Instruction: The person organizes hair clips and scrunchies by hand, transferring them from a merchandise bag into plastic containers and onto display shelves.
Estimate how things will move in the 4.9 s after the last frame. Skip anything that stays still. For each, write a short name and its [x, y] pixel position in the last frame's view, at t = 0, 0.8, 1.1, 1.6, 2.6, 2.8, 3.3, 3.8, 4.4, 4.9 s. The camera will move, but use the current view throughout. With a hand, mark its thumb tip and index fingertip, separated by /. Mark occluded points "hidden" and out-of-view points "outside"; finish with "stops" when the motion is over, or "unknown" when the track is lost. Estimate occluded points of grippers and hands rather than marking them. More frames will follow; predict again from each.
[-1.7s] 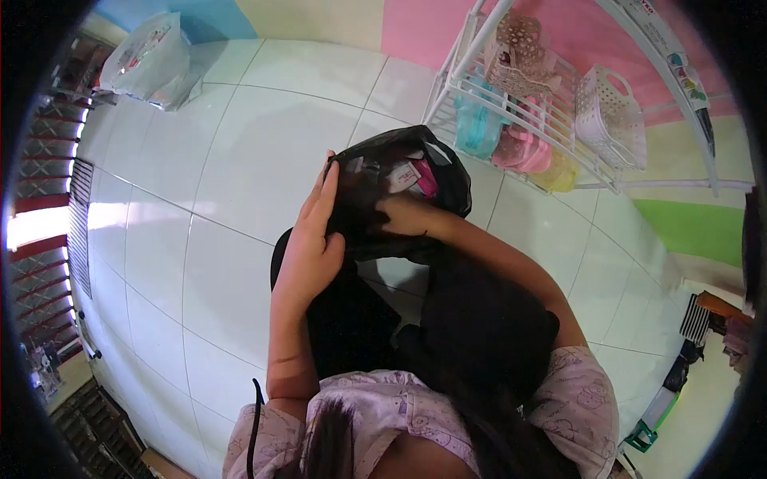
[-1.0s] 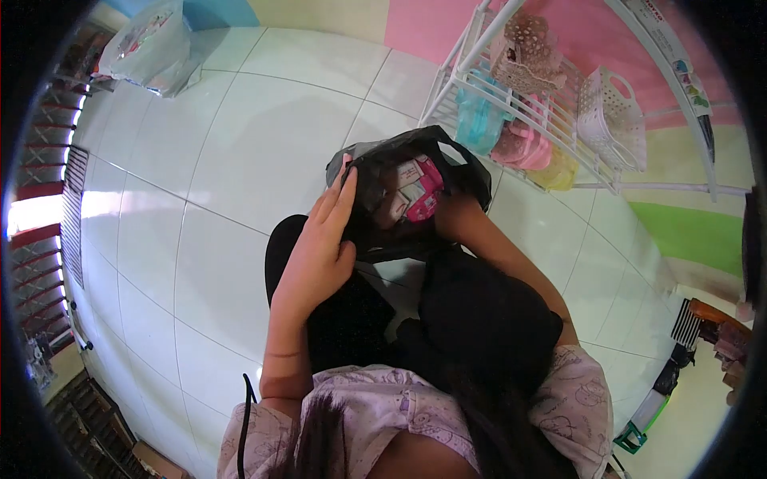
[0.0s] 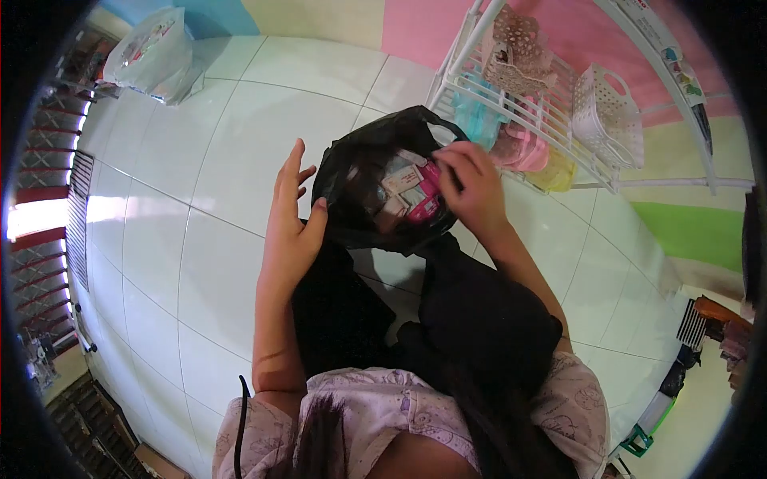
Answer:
white perforated plastic basket: [608, 117] [618, 124] [548, 226] [515, 225] stops
pale pink packet: hidden hidden hidden hidden [508, 186] [509, 199] [495, 202] stops
pale pink packet: hidden hidden hidden hidden hidden hidden hidden [489, 190] [485, 210] [493, 205]
left hand: [318, 203]/[300, 141] [330, 204]/[316, 150] [328, 212]/[328, 171] [302, 179]/[302, 147] [433, 204]/[435, 200] [390, 221]/[384, 214] [398, 211]/[405, 198] [484, 196]/[477, 181] [415, 182]/[409, 165] [405, 151]/[403, 151]
right hand: [441, 170]/[438, 154] [607, 161]/[610, 147] [535, 270]/[546, 262] [489, 233]/[494, 223] [496, 193]/[510, 170] [516, 207]/[519, 198] [503, 211]/[511, 201] [500, 207]/[508, 179] [490, 219]/[488, 208] [493, 211]/[501, 198]

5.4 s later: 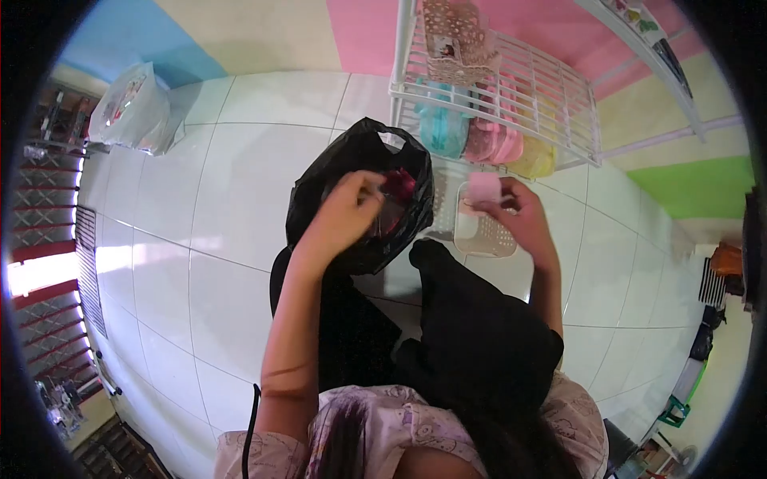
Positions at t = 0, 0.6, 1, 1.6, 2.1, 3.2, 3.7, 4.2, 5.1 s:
pale pink packet: [484, 188] [472, 210] stops
left hand: [381, 196]/[381, 187] [338, 190]/[335, 186] [344, 181]/[345, 179] [489, 244]/[496, 241] [458, 254]/[469, 247] [451, 251]/[462, 246] [454, 252]/[460, 249] [470, 249]/[467, 245] [468, 251]/[476, 233]
right hand: [481, 205]/[486, 188] [479, 216]/[478, 207] [480, 218]/[480, 210] [490, 203]/[479, 195] [480, 236]/[486, 222] [464, 232]/[473, 210] [472, 220]/[477, 204] [479, 230]/[482, 207] [382, 203]/[391, 178]

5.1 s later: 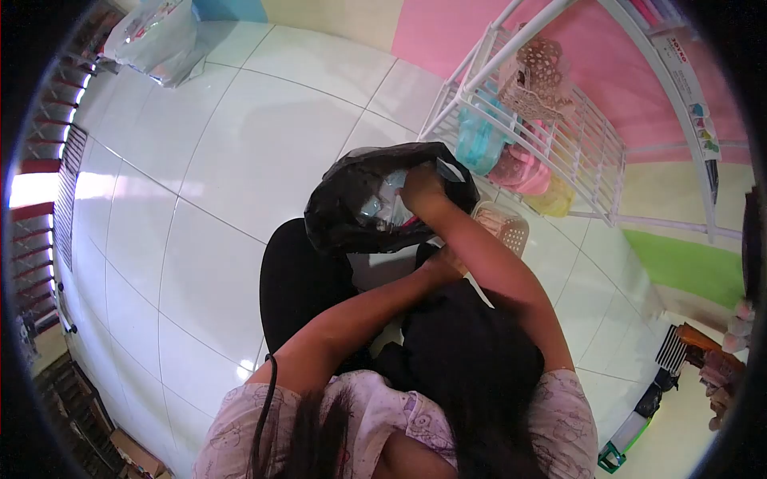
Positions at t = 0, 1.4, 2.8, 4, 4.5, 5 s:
hot pink packet: hidden hidden [530, 229] [481, 256] hidden hidden
hot pink packet: [410, 223] [410, 223] [410, 223] [410, 223] [410, 223] [452, 233]
left hand: [467, 267]/[478, 252] [465, 266]/[472, 255] [460, 266]/[459, 259] [458, 262]/[459, 254] [459, 271]/[467, 259] [463, 281]/[475, 273]
right hand: [399, 199]/[413, 177] [420, 184]/[418, 178] [535, 225]/[535, 219] [486, 259]/[485, 251] [470, 212]/[470, 201] [409, 234]/[411, 226]

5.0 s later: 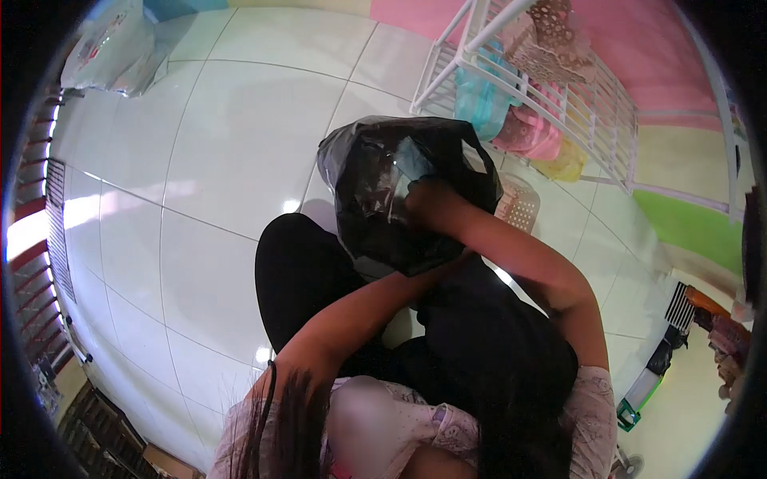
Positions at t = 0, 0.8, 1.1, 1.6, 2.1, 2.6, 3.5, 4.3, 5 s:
black plastic bag: [405, 192] [405, 192] [405, 192] [403, 172] [407, 191] [397, 190] [410, 195] [399, 197] [405, 202]
white perforated plastic basket: [514, 206] [514, 206] [514, 206] [514, 206] [514, 206] [514, 206] [514, 206] [514, 206] [542, 278]
hot pink packet: [464, 210] [508, 213] [509, 203] stops
left hand: [475, 257]/[487, 247] [457, 249]/[475, 238] [463, 258]/[480, 243] [336, 214]/[355, 178] [317, 237]/[344, 167] [301, 251]/[326, 171] [306, 249]/[342, 170] [303, 251]/[331, 166] [307, 259]/[337, 166]
right hand: [413, 213]/[414, 204] [507, 213]/[512, 215] [506, 205]/[514, 198] [440, 214]/[442, 200] [429, 236]/[432, 223] [414, 180]/[400, 147] [383, 145]/[375, 135] [446, 229]/[426, 205] [565, 281]/[565, 274]

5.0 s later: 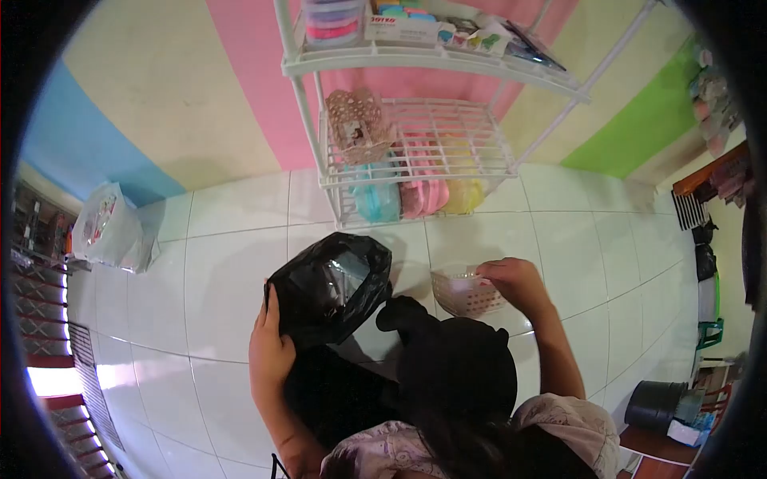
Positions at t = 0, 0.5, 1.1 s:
white perforated plastic basket: [467, 290] [488, 131] [485, 112]
right hand: [489, 279]/[483, 274] [509, 183]/[504, 166] [499, 141]/[490, 125]

